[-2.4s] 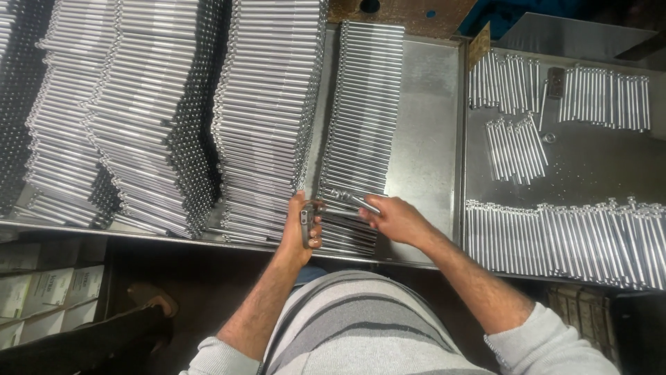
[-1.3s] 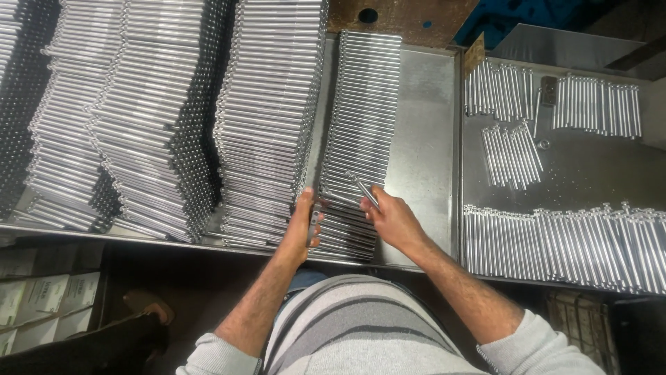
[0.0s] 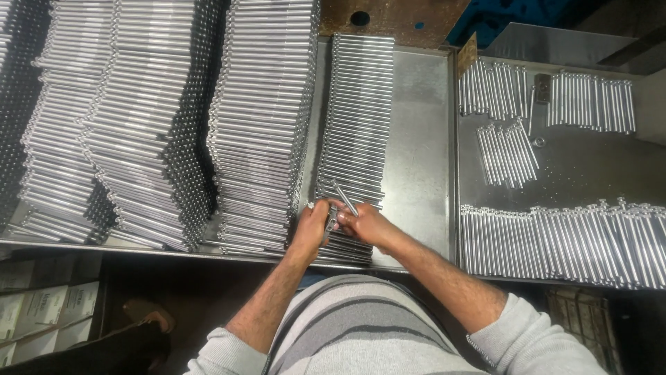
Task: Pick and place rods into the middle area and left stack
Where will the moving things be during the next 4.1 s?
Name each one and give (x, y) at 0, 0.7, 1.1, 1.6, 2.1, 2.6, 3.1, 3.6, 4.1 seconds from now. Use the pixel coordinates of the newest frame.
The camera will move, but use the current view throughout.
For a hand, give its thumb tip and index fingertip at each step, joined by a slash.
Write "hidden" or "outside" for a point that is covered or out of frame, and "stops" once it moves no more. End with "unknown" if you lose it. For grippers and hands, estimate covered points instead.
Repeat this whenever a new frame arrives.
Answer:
small metal gauge block: (331, 220) (321, 222) (314, 225) (332, 219) (327, 224) (316, 222) (319, 177) (328, 174) (349, 186)
bunch of silver rods: (346, 201) (350, 207) (344, 183) (336, 210) (342, 206) (343, 222) hidden hidden hidden
left hand: (326, 204)/(341, 207) (320, 203)/(336, 206) (305, 198)/(325, 208) (331, 201)/(343, 208) (323, 190)/(335, 209) (314, 195)/(333, 203) (333, 170)/(324, 164) (343, 173)/(334, 158) (363, 197)/(357, 171)
right hand: (339, 215)/(341, 228) (340, 222)/(342, 232) (356, 191)/(353, 188) (341, 212)/(338, 224) (355, 211)/(356, 218) (356, 219)/(355, 230) (352, 203)/(382, 169) (357, 163)/(347, 140) (420, 147)/(437, 133)

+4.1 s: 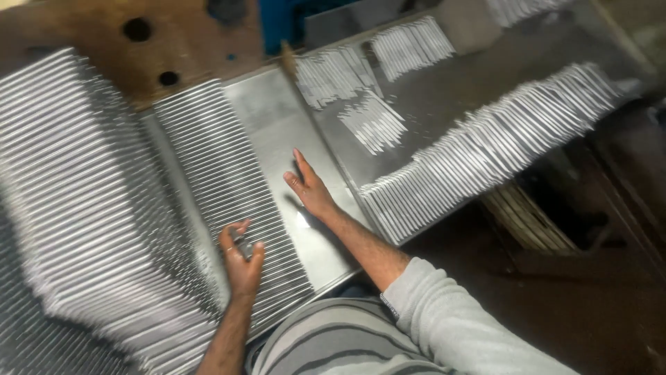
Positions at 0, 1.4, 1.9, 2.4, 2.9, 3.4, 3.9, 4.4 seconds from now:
small metal gauge block: (242, 244) (243, 244) (243, 244) (227, 269) (246, 301) (238, 301) (230, 305) (251, 285)
bunch of silver rods: hidden (476, 141) (416, 177) (407, 182) (350, 191) (251, 264) (257, 260) (276, 227)
left hand: (263, 245)/(241, 226) (266, 242)/(240, 225) (267, 242)/(240, 224) (249, 261)/(225, 247) (226, 282)/(248, 269) (216, 284)/(238, 283) (206, 284)/(233, 276) (217, 264)/(257, 259)
right hand: (284, 171)/(295, 148) (468, 153)/(472, 150) (408, 169)/(406, 156) (386, 191)/(391, 177) (340, 216)/(335, 204) (258, 280)/(257, 279) (265, 274)/(266, 276) (279, 246)/(278, 245)

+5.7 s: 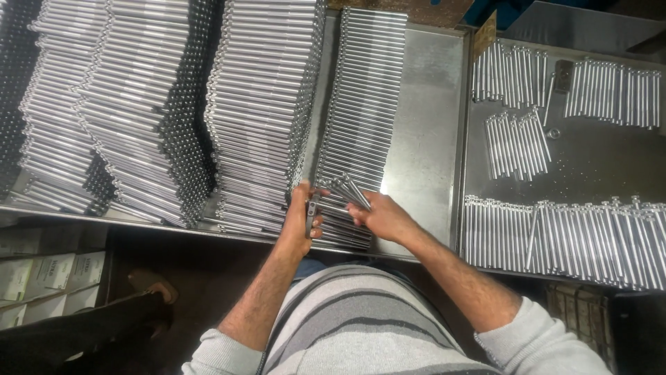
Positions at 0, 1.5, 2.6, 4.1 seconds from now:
small metal gauge block: (311, 216) (316, 213) (323, 205) (321, 213)
bunch of silver rods: (350, 193) (346, 188) (342, 181) (332, 193)
left hand: (306, 184)/(326, 194) (312, 175)/(324, 193) (325, 173)/(330, 185) (315, 182)/(318, 192)
right hand: (351, 210)/(355, 215) (353, 199)/(352, 199) (335, 200)/(337, 197) (343, 206)/(339, 216)

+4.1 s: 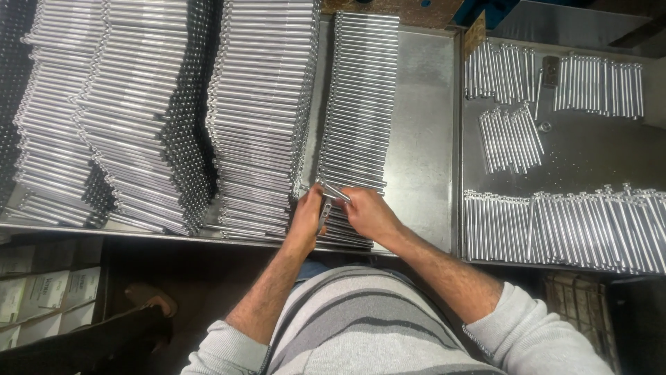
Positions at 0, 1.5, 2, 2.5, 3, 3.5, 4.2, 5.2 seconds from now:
small metal gauge block: (325, 214) (313, 212) (332, 208) (320, 214) (310, 212) (320, 173) (342, 172) (343, 177)
bunch of silver rods: (335, 193) (344, 175) (340, 201) (336, 198) (344, 196) hidden hidden hidden
left hand: (318, 183)/(320, 193) (305, 183)/(326, 193) (329, 189)/(343, 195) (321, 180)/(339, 194) (304, 181)/(325, 195) (334, 164)/(329, 155) (356, 180)/(348, 153) (361, 185)/(345, 158)
right hand: (347, 206)/(344, 216) (360, 184)/(355, 177) (341, 205)/(341, 220) (348, 203)/(348, 214) (360, 198)/(361, 201) (361, 166)/(357, 144) (556, 232)/(590, 222) (612, 217)/outside

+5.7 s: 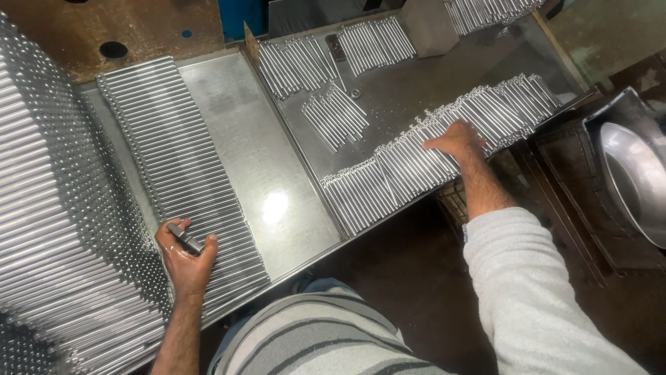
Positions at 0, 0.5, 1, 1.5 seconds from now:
small metal gauge block: (184, 239) (185, 238) (188, 238) (160, 250)
bunch of silver rods: (458, 132) (443, 135) (429, 146) (298, 187)
left hand: (212, 234)/(176, 221) (212, 234)/(176, 221) (216, 236)/(178, 222) (188, 245)/(157, 232)
right hand: (418, 143)/(455, 126) (424, 146)/(436, 139) (419, 130)/(426, 125) (285, 194)/(287, 183)

